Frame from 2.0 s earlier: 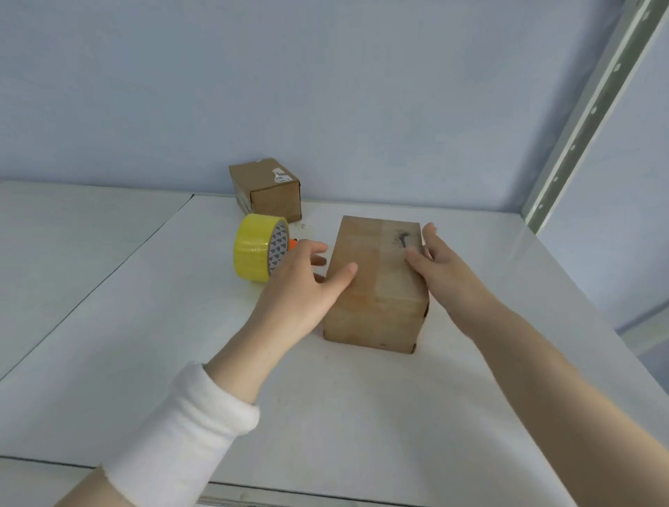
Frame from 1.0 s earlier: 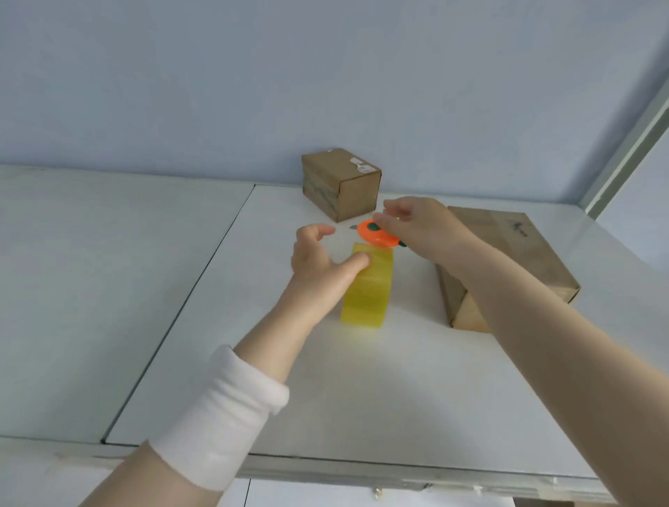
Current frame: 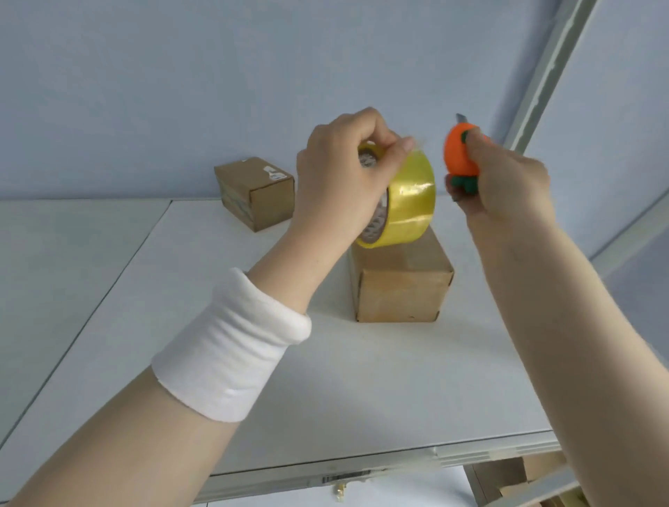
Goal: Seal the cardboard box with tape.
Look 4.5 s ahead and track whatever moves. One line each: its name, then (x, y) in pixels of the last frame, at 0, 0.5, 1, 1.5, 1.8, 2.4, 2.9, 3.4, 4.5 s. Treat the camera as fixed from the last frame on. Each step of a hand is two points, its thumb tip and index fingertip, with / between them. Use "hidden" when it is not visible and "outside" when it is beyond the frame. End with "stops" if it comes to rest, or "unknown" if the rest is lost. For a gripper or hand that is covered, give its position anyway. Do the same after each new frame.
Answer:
yellow tape roll: (395, 195) (434, 218) (423, 205) (420, 191) (418, 189) (420, 190) (426, 198) (424, 192) (468, 310)
orange carrot-shaped cutter: (462, 156) (457, 294) stops
left hand: (412, 133)/(394, 154) (436, 154)/(435, 165) (396, 186)/(404, 195) (389, 204)/(394, 205) (397, 209)/(392, 218) (395, 206)/(390, 212) (398, 209)/(393, 212) (397, 206)/(390, 210) (420, 198)/(403, 206)
right hand: (464, 130)/(460, 135) (456, 265)/(456, 256) (433, 163)/(420, 182) (418, 171)/(418, 187) (416, 167)/(420, 187) (419, 169)/(411, 187) (424, 174)/(418, 192) (424, 178)/(417, 193) (469, 288)/(466, 309)

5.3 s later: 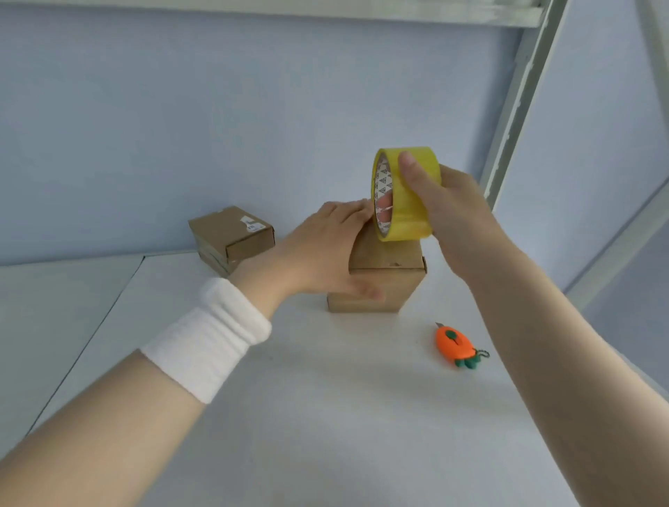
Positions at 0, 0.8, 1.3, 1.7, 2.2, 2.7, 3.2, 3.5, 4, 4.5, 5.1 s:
plain brown cardboard box: (378, 266) (364, 255) (364, 304) (360, 318) (351, 312) (359, 320) (343, 288) (340, 279) (339, 275) (343, 271) (353, 340)
yellow tape roll: (406, 194) (403, 292) (408, 250) (369, 242) (407, 324) (410, 395) (394, 251) (371, 193) (388, 215) (385, 311) (369, 256)
left hand: (385, 289)/(384, 210) (378, 239)/(358, 191) (346, 229)/(342, 251) (328, 246)/(332, 257) (322, 244)/(328, 253) (358, 241)/(352, 232) (332, 244)/(339, 231) (371, 272)/(345, 215) (368, 258)/(341, 230) (354, 263)/(337, 214) (331, 257)/(329, 280)
right hand: (398, 151)/(386, 186) (400, 261)/(398, 285) (402, 200)/(389, 231) (362, 239)/(352, 257) (401, 271)/(396, 307) (408, 344)/(406, 374) (379, 222)/(373, 235) (365, 156)/(358, 183) (377, 156)/(377, 200) (377, 280)/(376, 304) (363, 202)/(353, 237)

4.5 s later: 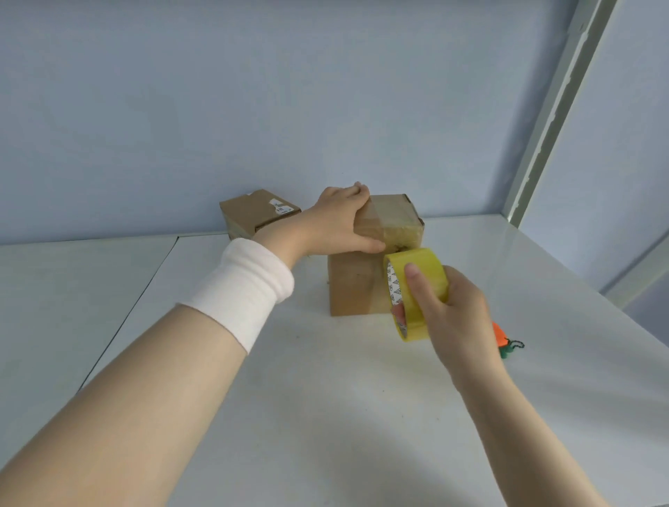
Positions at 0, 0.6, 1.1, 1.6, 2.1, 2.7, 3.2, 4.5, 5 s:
plain brown cardboard box: (372, 254) (380, 324) (378, 324) (373, 315) (376, 313) (353, 272) (362, 265) stops
yellow tape roll: (416, 294) (402, 237) (411, 265) (448, 419) (430, 384) (398, 346) (403, 344) (400, 337) (403, 350)
orange carrot-shaped cutter: (501, 339) (501, 339) (501, 339) (501, 339) (501, 339) (501, 339) (501, 339) (399, 277) (403, 254)
left hand: (383, 246)/(367, 196) (360, 240)/(357, 263) (353, 241)/(346, 266) (352, 239)/(340, 263) (416, 264)/(404, 241) (390, 261)/(388, 239) (373, 280)/(374, 301) (377, 288)/(381, 292) (390, 295)/(389, 303)
right hand: (409, 262)/(407, 287) (397, 181)/(386, 218) (400, 221)/(394, 254) (435, 370)/(414, 389) (422, 338)/(408, 357) (387, 295)/(384, 324) (393, 289)/(384, 332) (388, 285)/(381, 270) (385, 256)/(393, 241)

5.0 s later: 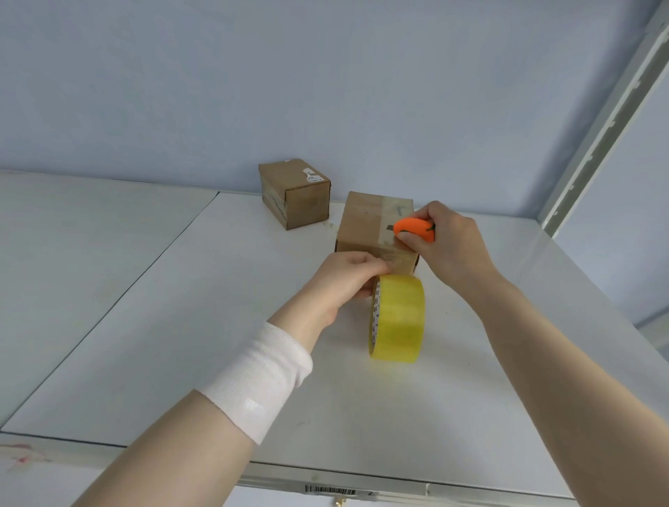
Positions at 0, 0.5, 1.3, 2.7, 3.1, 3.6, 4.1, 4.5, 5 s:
plain brown cardboard box: (374, 231) (374, 231) (374, 231) (405, 273) (421, 293) (420, 297) (436, 262) (420, 265) (418, 266)
yellow tape roll: (397, 318) (315, 305) (257, 292) (249, 240) stops
orange carrot-shaped cutter: (414, 230) (335, 233) (266, 233) stops
left hand: (395, 266)/(392, 273) (314, 249)/(315, 256) (261, 262)/(240, 238) (385, 239)/(398, 232) (432, 254)/(425, 226) (429, 259)/(426, 226) (420, 225)/(406, 222) (426, 221)/(421, 203) (429, 223)/(426, 196)
right hand: (398, 231)/(409, 219) (312, 226)/(318, 222) (238, 233)/(242, 215) (429, 237)/(415, 251) (442, 248)/(429, 224) (437, 258)/(429, 226) (457, 218)/(461, 231) (444, 217)/(441, 199) (421, 223)/(423, 200)

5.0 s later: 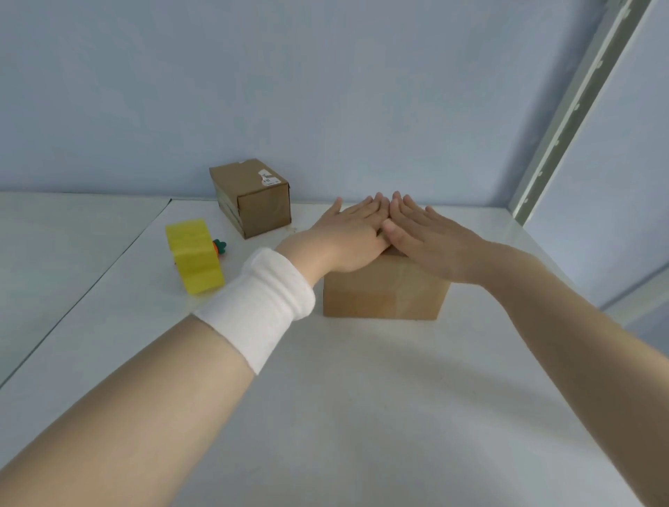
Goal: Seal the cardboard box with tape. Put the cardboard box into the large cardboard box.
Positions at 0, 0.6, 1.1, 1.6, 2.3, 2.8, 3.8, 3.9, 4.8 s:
plain brown cardboard box: (385, 272) (392, 280) (393, 299) (432, 324) hidden hidden outside outside outside
left hand: (392, 226)/(389, 196) (343, 214)/(355, 238) (327, 236)/(354, 254) (370, 230)/(393, 243) unknown
right hand: (382, 227)/(386, 200) (424, 226)/(413, 237) (455, 248)/(407, 263) (513, 269)/(486, 280) unknown

